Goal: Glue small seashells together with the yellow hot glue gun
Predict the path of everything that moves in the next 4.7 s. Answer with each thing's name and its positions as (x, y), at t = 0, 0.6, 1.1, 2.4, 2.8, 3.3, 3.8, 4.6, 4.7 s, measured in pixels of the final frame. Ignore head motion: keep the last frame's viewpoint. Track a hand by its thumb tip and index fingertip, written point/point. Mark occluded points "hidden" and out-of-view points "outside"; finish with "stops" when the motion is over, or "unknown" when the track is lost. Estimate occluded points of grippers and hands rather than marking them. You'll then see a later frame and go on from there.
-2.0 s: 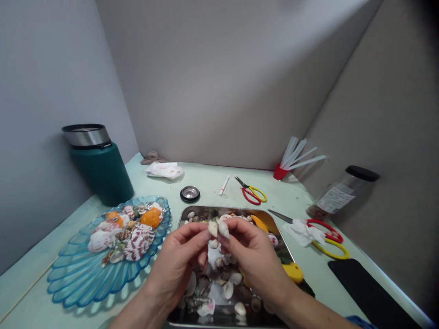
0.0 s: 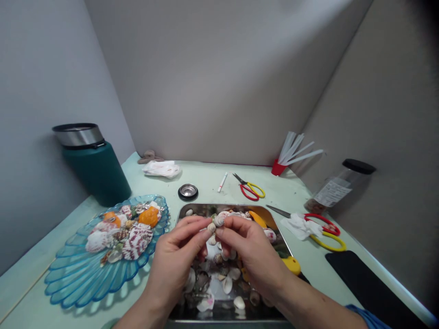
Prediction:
left hand: (213, 230)/(214, 224) (211, 229)/(211, 214) (211, 228)/(207, 224) (209, 236)/(212, 233) (209, 238)/(211, 231) (208, 236)/(205, 227) (209, 235)/(204, 227) (208, 228)/(208, 222) (208, 227)/(209, 220)
right hand: (215, 230)/(218, 238) (216, 226)/(217, 232) (215, 227)/(218, 234) (216, 230)/(221, 237) (217, 231)/(221, 239) (214, 230)/(217, 241) (214, 231)/(219, 245) (220, 227)/(214, 218) (220, 225)/(215, 216)

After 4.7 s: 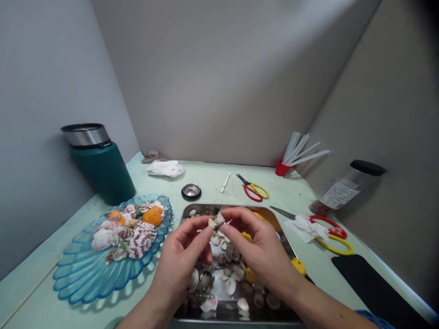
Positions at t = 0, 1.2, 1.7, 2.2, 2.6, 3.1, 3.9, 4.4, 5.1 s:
left hand: (212, 227)/(213, 220) (215, 232)/(215, 219) (214, 231)/(212, 217) (216, 233)/(215, 218) (216, 234)/(219, 221) (215, 235)/(218, 220) (209, 238)/(216, 228) (211, 234)/(209, 221) (214, 240)/(215, 232)
right hand: (224, 225)/(219, 217) (223, 228)/(220, 220) (222, 228)/(219, 218) (223, 229)/(219, 219) (224, 227)/(219, 217) (224, 229)/(219, 217) (224, 228)/(222, 215) (220, 226)/(221, 237) (220, 230)/(223, 238)

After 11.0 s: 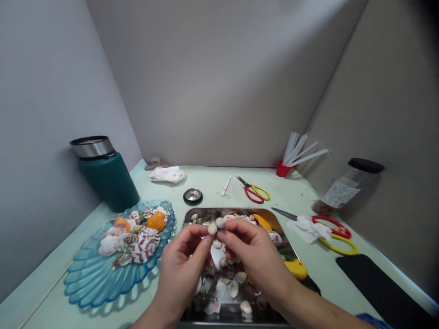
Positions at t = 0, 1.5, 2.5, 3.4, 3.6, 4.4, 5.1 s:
small cream spiral seashell: (212, 228) (209, 224) (207, 223) (203, 225) (205, 228) (205, 233) (211, 238)
small grey-white spiral seashell: (220, 223) (218, 220) (217, 220) (248, 230) (243, 231) hidden hidden
left hand: (213, 235)/(212, 234) (210, 231)/(209, 233) (209, 230)/(206, 230) (209, 231)/(206, 229) (210, 233)/(206, 229) (205, 232)/(201, 230) (213, 243)/(210, 240)
right hand: (216, 231)/(215, 235) (220, 229)/(221, 237) (225, 228)/(220, 232) (257, 229)/(252, 237) (254, 234)/(248, 240) (237, 247)/(238, 258) (224, 240)/(215, 230)

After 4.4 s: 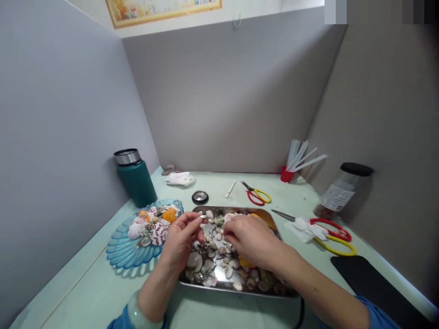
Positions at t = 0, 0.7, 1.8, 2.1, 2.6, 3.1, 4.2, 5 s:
small cream spiral seashell: (204, 219) (209, 223) (208, 223) (207, 223) (207, 222) (210, 227) (207, 225) (209, 224)
left hand: (203, 217)/(201, 217) (209, 226)/(208, 225) (206, 222)/(207, 225) (208, 223)/(208, 226) (207, 224)/(207, 226) (212, 228)/(212, 230) (206, 222)/(211, 230) (209, 225)/(208, 228)
right hand: (230, 234)/(231, 242) (217, 224)/(211, 217) (218, 225)/(211, 217) (217, 224)/(211, 221) (216, 223)/(213, 228) (217, 226)/(218, 232) (220, 223)/(212, 214) (218, 222)/(217, 219)

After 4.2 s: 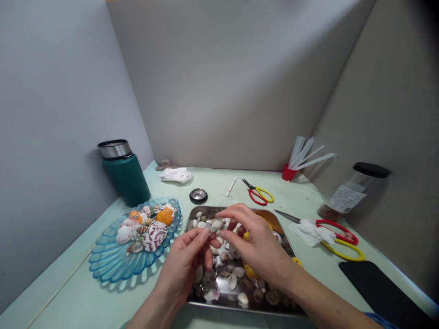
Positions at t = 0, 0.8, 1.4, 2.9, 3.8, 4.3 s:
small elongated beige seashell: (217, 225) (219, 226) (217, 229) (226, 225) (223, 227) (229, 225)
blue glass plate decorated with shells: (135, 239) (135, 239) (135, 239) (135, 239) (103, 283) (77, 318)
left hand: (210, 229)/(216, 238) (213, 233)/(212, 236) (217, 236)/(213, 238) (122, 232)/(119, 223) unknown
right hand: (226, 231)/(217, 220) (224, 229)/(223, 226) (226, 229)/(221, 233) (231, 225)/(229, 231) (229, 227)/(226, 233) (236, 223)/(230, 231)

